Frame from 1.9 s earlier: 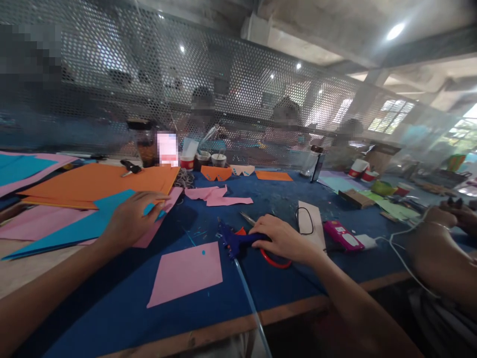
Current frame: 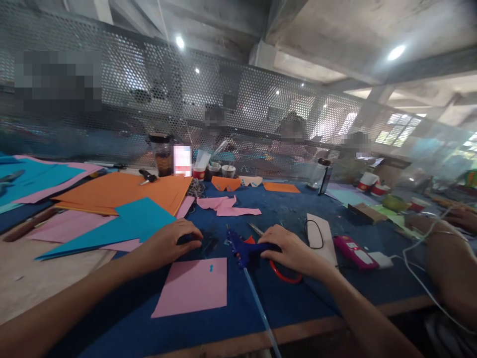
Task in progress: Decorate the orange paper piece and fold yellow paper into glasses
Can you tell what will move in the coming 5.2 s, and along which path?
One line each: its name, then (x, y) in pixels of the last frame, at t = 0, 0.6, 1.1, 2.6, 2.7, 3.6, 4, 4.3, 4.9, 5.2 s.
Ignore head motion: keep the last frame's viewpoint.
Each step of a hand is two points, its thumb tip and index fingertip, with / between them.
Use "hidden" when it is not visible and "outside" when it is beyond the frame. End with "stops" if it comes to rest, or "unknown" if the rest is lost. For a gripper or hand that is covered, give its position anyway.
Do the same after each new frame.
blue hot glue gun: (244, 250) (249, 234) (258, 220) (269, 203) (269, 203) (271, 206) (270, 203) (269, 204) stops
left hand: (201, 241)/(200, 241) (200, 240)/(199, 242) (200, 240)/(199, 243) (199, 241)/(198, 242) (199, 240)/(198, 242) (192, 231)/(194, 226) (170, 230)/(173, 218) (160, 224)/(164, 216) stops
right hand: (261, 254)/(256, 247) (265, 241)/(262, 234) (270, 227)/(269, 221) (277, 208)/(278, 204) (277, 208)/(278, 204) (278, 212)/(280, 208) (279, 201)/(275, 198) (231, 200)/(228, 201) (166, 197)/(170, 196) (168, 195)/(173, 196)

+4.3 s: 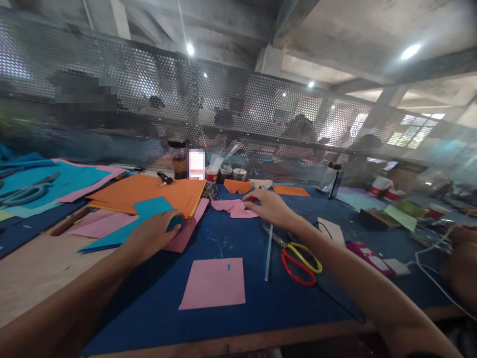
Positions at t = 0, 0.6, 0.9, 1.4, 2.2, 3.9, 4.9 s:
left hand: (180, 223)/(183, 216) (178, 226)/(182, 219) (178, 225)/(182, 218) (184, 218)/(181, 213) (169, 205)/(165, 209) (161, 201)/(161, 208) (165, 202)/(161, 204)
right hand: (246, 203)/(242, 203) (184, 198)/(187, 198) (186, 196)/(189, 198) unknown

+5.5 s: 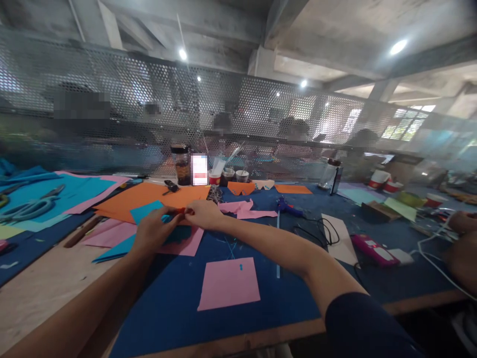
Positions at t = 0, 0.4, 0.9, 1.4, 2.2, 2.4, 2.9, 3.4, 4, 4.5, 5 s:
yellow paper sheet: hidden hidden hidden (193, 217) (218, 218) stops
large orange paper sheet: (149, 198) (150, 198) (149, 198) (150, 198) (163, 200) stops
tiny blue paper cutouts: (241, 266) (241, 266) (241, 266) (241, 266) (241, 266) (241, 266) (235, 273) (229, 280) (223, 284) stops
left hand: (180, 213)/(178, 212) (179, 213)/(176, 211) (178, 218)/(173, 216) (176, 217)/(171, 221) (196, 231)/(196, 226) (226, 284)/(238, 274) (231, 283)/(238, 280) (229, 274)/(234, 276) (219, 281)/(224, 265) (216, 290)/(224, 265) (210, 290)/(221, 267)
right hand: (186, 214)/(185, 214) (186, 214)/(187, 214) (185, 216)/(188, 217) (196, 221)/(198, 221) (246, 220)/(244, 223) (245, 223)/(243, 224) (246, 224)/(243, 226) stops

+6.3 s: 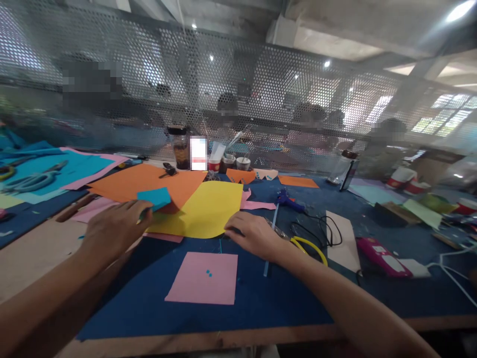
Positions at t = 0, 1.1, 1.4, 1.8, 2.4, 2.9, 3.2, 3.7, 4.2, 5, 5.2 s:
yellow paper sheet: (205, 210) (211, 191) (211, 191) (211, 191) (202, 209) (202, 208) (205, 203) stops
blue paper strip: hidden (214, 211) (216, 214) (219, 215) (239, 202) (237, 220) (232, 219) (214, 222) (216, 218) stops
right hand: (228, 232)/(225, 232) (236, 208)/(237, 206) (240, 206)/(241, 203) (249, 205)/(248, 208) (265, 195)/(262, 199) (246, 213)/(244, 214) (244, 216)/(241, 217) (239, 225)/(237, 225) (244, 215)/(242, 217) stops

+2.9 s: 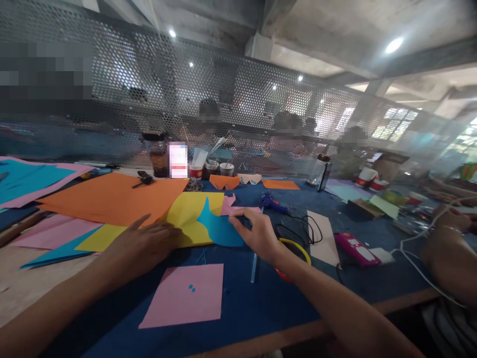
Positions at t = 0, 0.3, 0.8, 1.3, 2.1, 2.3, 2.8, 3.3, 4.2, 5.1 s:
blue paper strip: (221, 227) (216, 227) (196, 232) (198, 228) (200, 225) stops
left hand: (171, 245)/(183, 242) (171, 234)/(178, 218) (177, 234)/(176, 234) (171, 227)/(169, 225) stops
right hand: (231, 219)/(229, 220) (229, 222)/(226, 224) (223, 232)/(221, 233) (229, 222)/(227, 223) stops

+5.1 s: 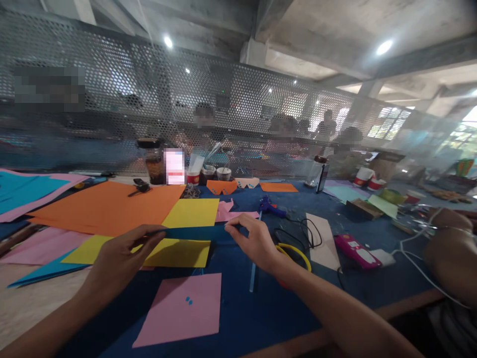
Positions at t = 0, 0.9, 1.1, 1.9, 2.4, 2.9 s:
yellow paper sheet: (184, 221) (184, 221) (184, 221) (169, 238) (170, 242) (186, 236)
blue paper strip: (195, 233) (179, 212) (166, 205) (155, 216) (151, 215) (142, 221)
left hand: (165, 234)/(163, 233) (141, 219)/(139, 217) (130, 215)/(129, 212) (117, 220)/(122, 221) (128, 220)/(136, 218) (152, 340)/(171, 303)
right hand: (227, 226)/(225, 229) (230, 224)/(225, 222) (225, 234)/(220, 230) (206, 230)/(204, 232) (234, 234)/(228, 235) (255, 225)/(252, 225)

